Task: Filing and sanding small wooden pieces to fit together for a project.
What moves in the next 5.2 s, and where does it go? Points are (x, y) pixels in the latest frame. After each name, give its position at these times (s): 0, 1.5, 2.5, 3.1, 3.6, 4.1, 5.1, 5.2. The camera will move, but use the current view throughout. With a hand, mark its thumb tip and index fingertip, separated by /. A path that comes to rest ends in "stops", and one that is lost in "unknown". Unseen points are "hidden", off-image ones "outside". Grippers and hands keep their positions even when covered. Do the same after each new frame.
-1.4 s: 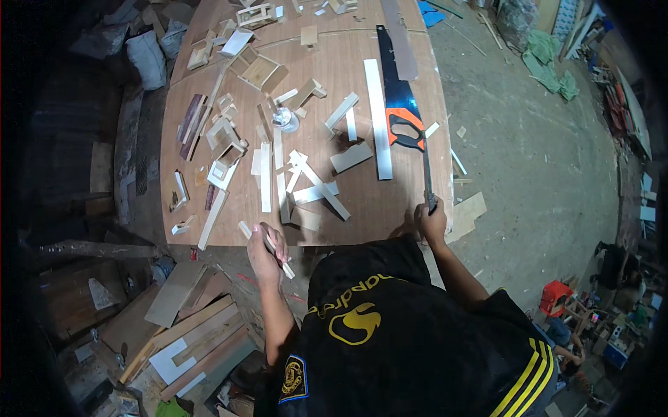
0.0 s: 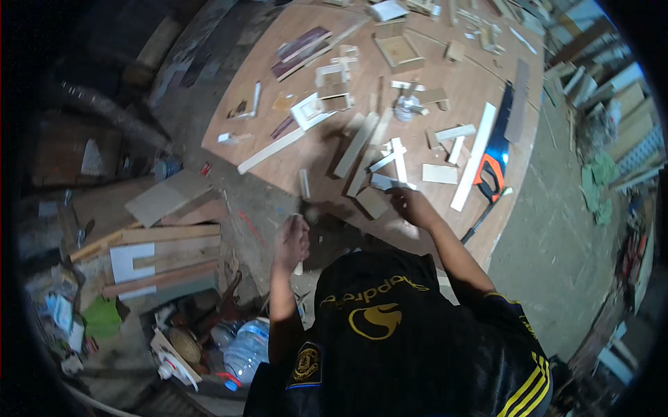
narrow pale wooden stick: (299, 250) (194, 171) (247, 184) (303, 264) (300, 266) (307, 258) (236, 179) (243, 172)
maroon folded sandpaper: (282, 127) (276, 128) (249, 200) (309, 292) (314, 299) (295, 264) (224, 159) (233, 154)
left hand: (293, 216)/(302, 232) (197, 167)/(202, 172) (261, 186)/(260, 182) (316, 277)/(315, 266) (310, 279)/(319, 264) (311, 269)/(314, 254) (248, 166)/(250, 167) (253, 162)/(254, 163)
right hand: (394, 202)/(388, 193) (296, 137)/(294, 129) (266, 197)/(271, 195) (314, 285)/(321, 269) (343, 282)/(340, 273) (341, 243)/(337, 240) (363, 135)/(371, 118) (359, 137)/(370, 118)

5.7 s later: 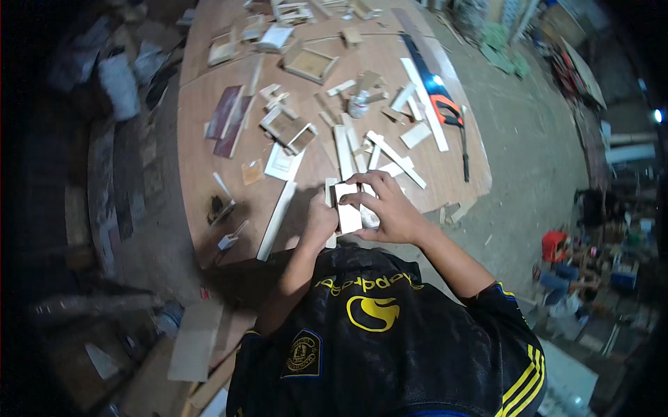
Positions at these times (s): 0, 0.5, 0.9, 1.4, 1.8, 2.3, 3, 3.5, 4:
narrow pale wooden stick: (331, 211) (394, 243) (421, 263) (453, 268) (446, 266) (443, 269) (453, 264) (464, 275) (466, 278)
maroon folded sandpaper: (358, 206) (427, 237) (454, 251) (480, 266) (472, 264) (465, 261) (482, 266) (493, 287) (506, 277)
flat rectangular wooden block: (348, 207) (432, 241) (455, 258) (485, 272) (479, 270) (473, 270) (494, 272) (507, 292) (517, 284)
left hand: (346, 199)/(345, 193) (414, 230)/(416, 232) (440, 248)/(436, 250) (472, 262)/(465, 262) (465, 264)/(456, 261) (464, 262)/(454, 261) (467, 266)/(458, 257) (474, 280)/(470, 268) (471, 283)/(464, 276)
right hand: (364, 232)/(351, 200) (427, 265)/(431, 239) (444, 279)/(470, 243) (477, 285)/(494, 262) (482, 276)/(486, 262) (464, 281)/(479, 258) (479, 278)/(487, 257) (492, 295)/(500, 273) (499, 289)/(513, 265)

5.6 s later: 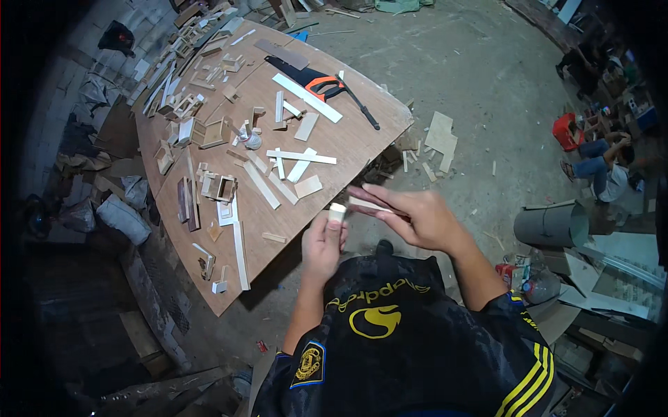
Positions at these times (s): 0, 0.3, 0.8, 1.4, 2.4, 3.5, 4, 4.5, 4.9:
narrow pale wooden stick: (335, 218) (360, 220) (368, 219) (354, 213) hidden hidden (298, 141) (296, 130) (284, 136)
maroon folded sandpaper: (374, 205) (375, 194) (383, 195) (381, 195) (297, 144) (263, 137) (299, 92) (289, 108) (276, 95)
flat rectangular wooden block: (372, 205) (375, 194) (383, 195) (381, 197) (297, 150) (262, 142) (299, 93) (287, 107) (274, 95)
left hand: (346, 222)/(348, 220) (360, 218)/(361, 218) (362, 217)/(362, 213) (358, 211)/(365, 217) (309, 164)/(317, 181) (283, 156)/(293, 166) (308, 125)/(308, 132) (302, 127)/(300, 133) (281, 130)/(289, 139)
right hand: (386, 212)/(375, 180) (386, 209)/(379, 169) (392, 209)/(385, 172) (383, 211)/(381, 171) (317, 163)/(294, 135) (287, 139)/(265, 119) (321, 102)/(297, 75) (312, 101)/(288, 91) (298, 101)/(270, 81)

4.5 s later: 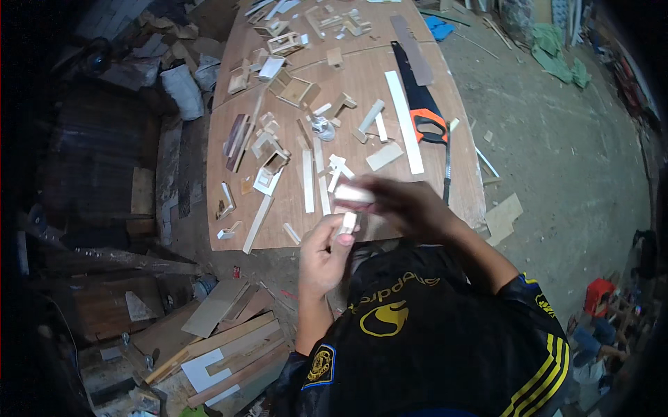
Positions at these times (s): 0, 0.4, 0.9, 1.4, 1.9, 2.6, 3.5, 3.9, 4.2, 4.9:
narrow pale wooden stick: (348, 225) (333, 220) (338, 229) (343, 243) (354, 246) hidden (306, 235) (320, 231) (319, 237) (329, 243)
maroon folded sandpaper: (356, 197) (345, 191) (338, 205) (353, 212) (372, 213) (344, 209) (301, 225) (315, 215) (307, 226) (327, 237)
flat rectangular wooden block: (355, 194) (342, 189) (337, 206) (353, 214) (374, 216) (344, 210) (301, 226) (303, 228) (305, 230) (328, 239)
left hand: (353, 235)/(351, 224) (332, 220)/(338, 221) (340, 227)/(350, 238) (339, 225)/(351, 243) (361, 220)/(367, 241) (339, 228)/(343, 225) (304, 235)/(308, 238) (314, 236)/(321, 241) (315, 231)/(324, 235) (321, 245)/(330, 242)
right hand: (384, 204)/(369, 172) (364, 212)/(348, 167) (364, 224)/(336, 184) (365, 233)/(343, 191) (383, 234)/(371, 194) (361, 232)/(347, 191) (307, 246)/(309, 213) (330, 237)/(319, 211) (323, 246)/(313, 220) (329, 253)/(336, 224)

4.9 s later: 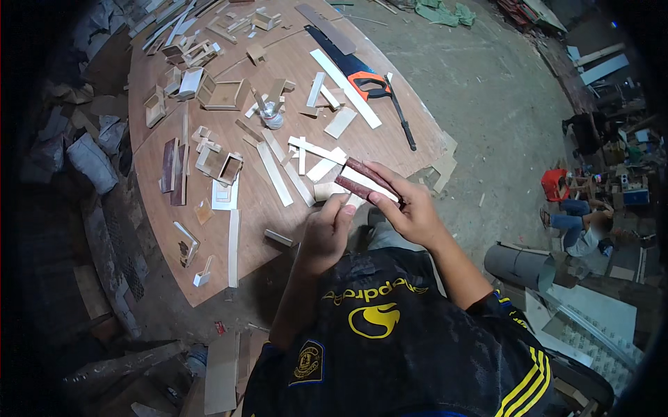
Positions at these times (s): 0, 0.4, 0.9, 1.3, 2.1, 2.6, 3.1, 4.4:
narrow pale wooden stick: (352, 203) (378, 219) (426, 244) (421, 226) (429, 232) (428, 255) hidden (329, 267)
maroon folded sandpaper: (366, 181) (406, 204) (463, 226) (479, 234) (470, 182) (476, 197) (475, 251) (467, 213)
flat rectangular wooden block: (367, 182) (408, 205) (468, 221) (483, 230) (476, 176) (480, 191) (478, 245) (470, 210)
left hand: (348, 207)/(350, 204) (381, 223)/(382, 218) (433, 239)/(426, 230) (422, 236)/(419, 229) (405, 246)/(394, 240) (442, 256)/(434, 247) (439, 252)/(425, 244) (311, 255)/(318, 249)
right hand: (375, 197)/(370, 163) (408, 213)/(399, 180) (467, 224)/(452, 196) (478, 230)/(462, 206) (479, 186)/(466, 164) (474, 202)/(464, 173) (468, 243)/(451, 221) (470, 214)/(460, 196)

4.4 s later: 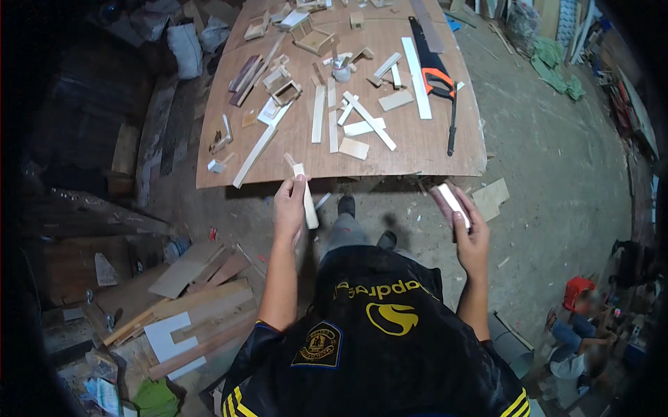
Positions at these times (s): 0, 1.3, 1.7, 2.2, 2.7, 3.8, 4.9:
narrow pale wooden stick: (306, 196) (259, 148) (255, 158) (272, 140) (302, 136) hidden (233, 197)
maroon folded sandpaper: (449, 205) (403, 130) stops
flat rectangular wooden block: (453, 204) (404, 128) stops
long pale wooden strip: (371, 121) (360, 112) (372, 103) (360, 112) (323, 113) (362, 164) (305, 139)
left hand: (295, 175)/(306, 177) (261, 136)/(266, 139) (259, 143)/(263, 149) (277, 125)/(282, 130) (310, 118)/(320, 122) (325, 165)/(333, 170) (226, 185)/(229, 187)
right hand: (455, 214)/(454, 192) (378, 139)/(385, 128) (387, 136)/(387, 137) (379, 148)/(377, 150) (356, 151)/(359, 146) (399, 192)/(392, 170) (344, 169)/(349, 156)

